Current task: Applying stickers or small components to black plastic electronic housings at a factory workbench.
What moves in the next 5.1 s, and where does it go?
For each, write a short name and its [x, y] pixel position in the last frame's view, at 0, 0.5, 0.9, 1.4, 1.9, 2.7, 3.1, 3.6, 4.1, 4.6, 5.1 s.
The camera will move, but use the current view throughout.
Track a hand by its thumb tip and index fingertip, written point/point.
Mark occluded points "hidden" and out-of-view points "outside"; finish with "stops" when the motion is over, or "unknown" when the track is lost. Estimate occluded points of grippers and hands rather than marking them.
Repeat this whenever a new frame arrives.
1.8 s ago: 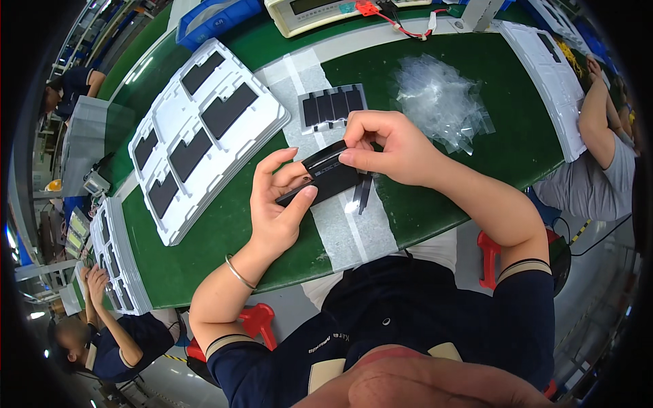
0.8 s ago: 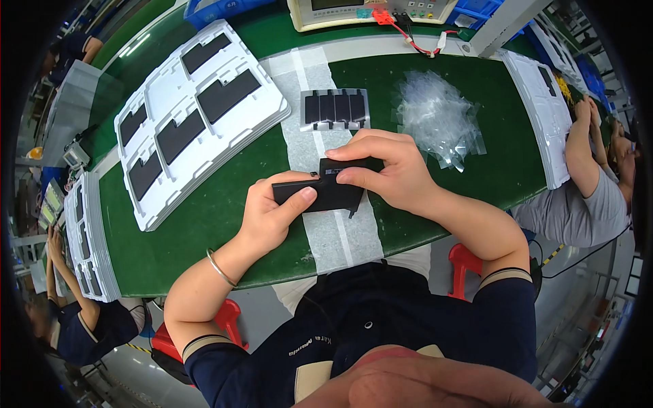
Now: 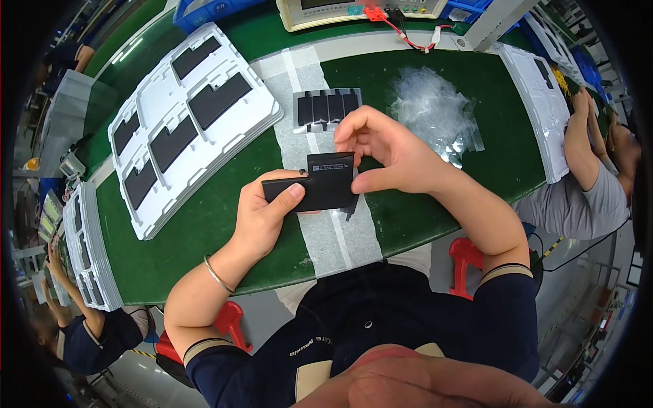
black L-shaped battery: [318, 188] [322, 193] [322, 190] [326, 201] [325, 196] [322, 194] [321, 195] [325, 198] [323, 164] [161, 99] [158, 92]
left hand: [299, 188]/[306, 181] [301, 193]/[306, 184] [303, 194]/[309, 184] [309, 199]/[311, 189] [305, 198]/[312, 189] [301, 192]/[310, 184] [301, 192]/[309, 186] [310, 194]/[315, 188] [309, 177]/[318, 158] [163, 107]/[156, 97] [185, 105]/[158, 90]
right hand: [349, 178]/[338, 147] [346, 166]/[354, 168] [344, 149]/[346, 163] [329, 174]/[330, 168] [328, 164]/[342, 175] [342, 166]/[350, 171] [345, 168]/[342, 169] [336, 176]/[357, 171] [348, 154]/[375, 156] [349, 218]/[348, 208] [371, 266]/[322, 257]

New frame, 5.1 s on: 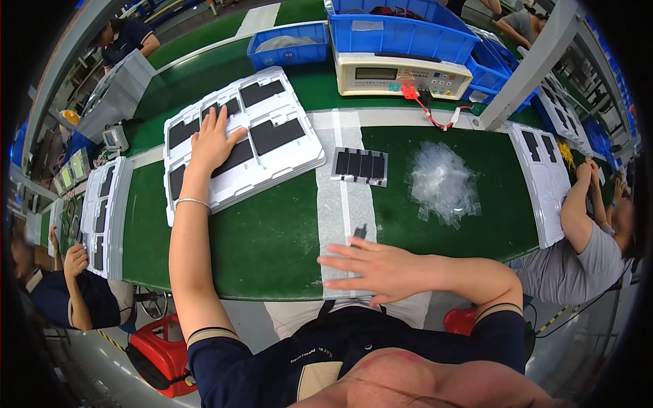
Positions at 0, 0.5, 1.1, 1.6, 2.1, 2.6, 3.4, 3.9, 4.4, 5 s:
black L-shaped battery: [183, 133] [183, 133] [183, 133] [183, 133] [183, 133] [183, 133] [191, 124] [180, 132] [179, 124] [351, 220]
black adhesive sticker strip: [359, 236] [339, 275] [352, 207] [354, 232] [354, 240] [352, 237] [350, 223] stops
clear backing film strip: hidden hidden hidden hidden [358, 219] [416, 174] hidden hidden hidden hidden
left hand: [243, 129]/[223, 107] [239, 130]/[228, 106] [344, 209]/[353, 206] [350, 229]/[347, 230] [349, 240]/[351, 236] [343, 234]/[349, 226] [190, 134]/[192, 117] [176, 146]/[174, 120] [175, 136]/[171, 109] [337, 198]/[337, 195]
right hand: [371, 302]/[331, 283] [347, 310]/[334, 308] [354, 247]/[351, 243] [357, 228]/[359, 217] [366, 223]/[357, 211] [417, 180]/[417, 171] [392, 204]/[391, 192] [387, 202]/[386, 191] [389, 185]/[389, 173] [362, 215]/[364, 200]

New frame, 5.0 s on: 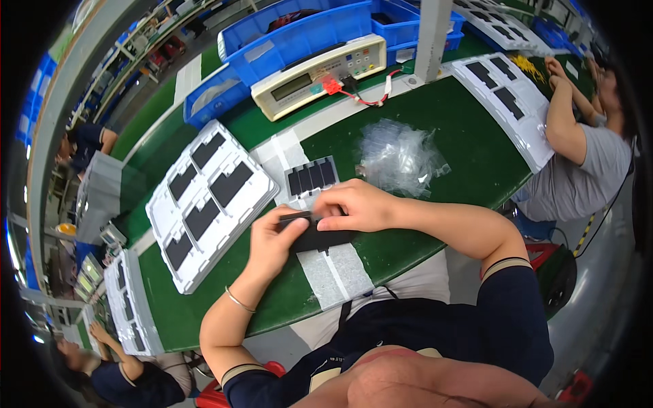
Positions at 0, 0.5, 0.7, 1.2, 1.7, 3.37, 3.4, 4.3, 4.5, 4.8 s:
black L-shaped battery: [318, 234] [317, 241] [323, 249] [324, 256] [329, 271] [351, 216] [354, 216] [363, 241] stops
black adhesive sticker strip: [319, 236] [319, 236] [319, 236] [319, 236] hidden [327, 242] [328, 242] [336, 251] stops
left hand: [297, 219]/[297, 216] [313, 239]/[320, 259] [321, 247]/[328, 264] [322, 256]/[325, 272] [324, 266]/[336, 285] [315, 275]/[319, 248] [316, 277]/[320, 248] [312, 285]/[321, 255] stops
right hand: [321, 226]/[320, 212] [326, 223]/[330, 225] [324, 211]/[330, 226] [327, 236]/[339, 238] [341, 245]/[299, 236] [370, 251]/[352, 232] [375, 260]/[353, 237] [386, 269]/[340, 231] stops

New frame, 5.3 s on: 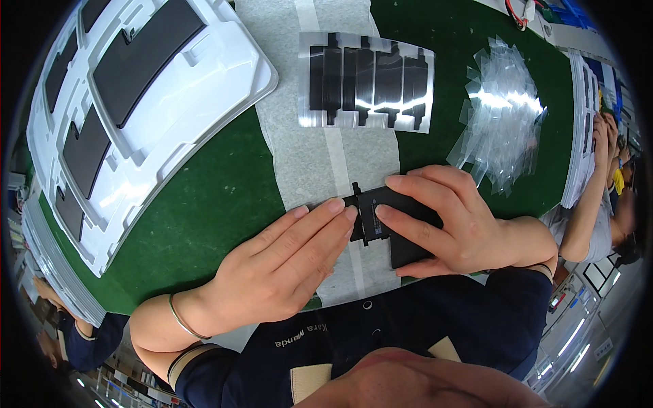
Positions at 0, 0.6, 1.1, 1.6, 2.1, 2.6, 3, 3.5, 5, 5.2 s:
black L-shaped battery: [404, 218] [404, 218] [403, 219] [403, 217] [396, 221] [435, 234] [354, 219] [349, 217] [370, 224] [369, 242]
black adhesive sticker strip: [358, 215] [358, 215] [358, 215] [355, 213] [350, 211] [396, 215] [345, 175] [354, 181] [389, 200] [391, 221]
right hand: [422, 264]/[388, 211] [418, 266]/[389, 210] [420, 268]/[387, 209] [419, 267]/[389, 207] [409, 264]/[385, 216] [434, 219]/[444, 192] [383, 216]/[395, 185] [474, 177]/[481, 165] [380, 231]/[386, 206] [386, 245]/[391, 219]

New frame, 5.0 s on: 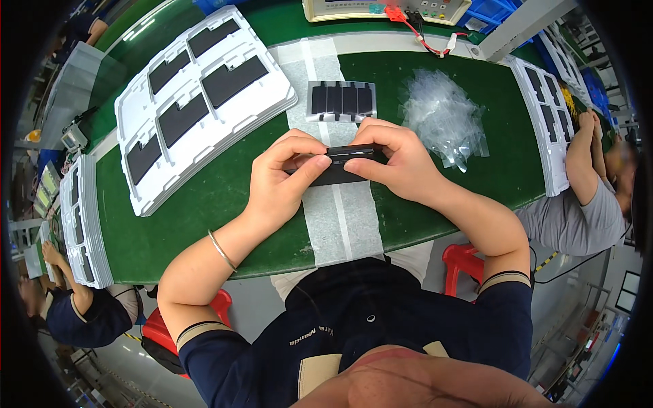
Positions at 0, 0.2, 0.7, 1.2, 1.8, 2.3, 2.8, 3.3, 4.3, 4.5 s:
black L-shaped battery: [342, 168] [339, 172] [346, 226] [350, 237] [363, 232] [366, 243] [364, 216] [372, 217] [359, 236] [355, 234]
black adhesive sticker strip: [350, 151] [350, 156] [360, 204] [364, 213] [378, 218] [386, 238] [392, 219] [397, 201] hidden hidden
left hand: [325, 163]/[325, 157] [326, 170]/[325, 162] [329, 223]/[336, 216] [332, 234]/[339, 229] [344, 236]/[350, 231] [353, 246]/[352, 243] [374, 238]/[365, 227] [380, 243]/[337, 197] [355, 239]/[337, 226] [353, 239]/[339, 236]
right hand: [348, 170]/[351, 159] [351, 175]/[353, 162] [363, 220]/[362, 205] [366, 231]/[366, 214] [374, 235]/[375, 220] [375, 245]/[380, 233] [372, 227]/[388, 223] [382, 223]/[393, 210] [386, 215]/[402, 206] [358, 248]/[392, 199]

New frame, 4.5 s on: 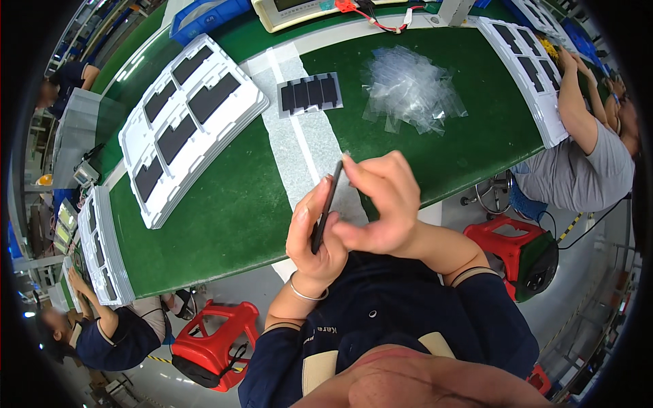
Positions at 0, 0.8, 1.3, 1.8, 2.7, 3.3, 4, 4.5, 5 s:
black L-shaped battery: [326, 206] [323, 195] [330, 204] [336, 209] [335, 203] [320, 195] [322, 208] [332, 217] [146, 149]
black adhesive sticker strip: hidden [335, 167] [343, 178] [359, 187] [352, 179] [332, 167] [330, 180] hidden hidden
left hand: [332, 214]/[303, 205] [306, 210]/[262, 166] [317, 214]/[315, 197] [315, 210]/[322, 195] [312, 209]/[314, 192] [298, 207]/[304, 185] [308, 216]/[306, 198] [332, 218]/[335, 202] [150, 160]/[144, 159]
right hand: [330, 218]/[348, 163] [350, 178]/[356, 172] [349, 189]/[344, 172] [365, 226]/[348, 178] [361, 175]/[371, 182] [359, 160]/[352, 170] [342, 179]/[348, 176] [347, 193]/[366, 188] [348, 217]/[343, 201]

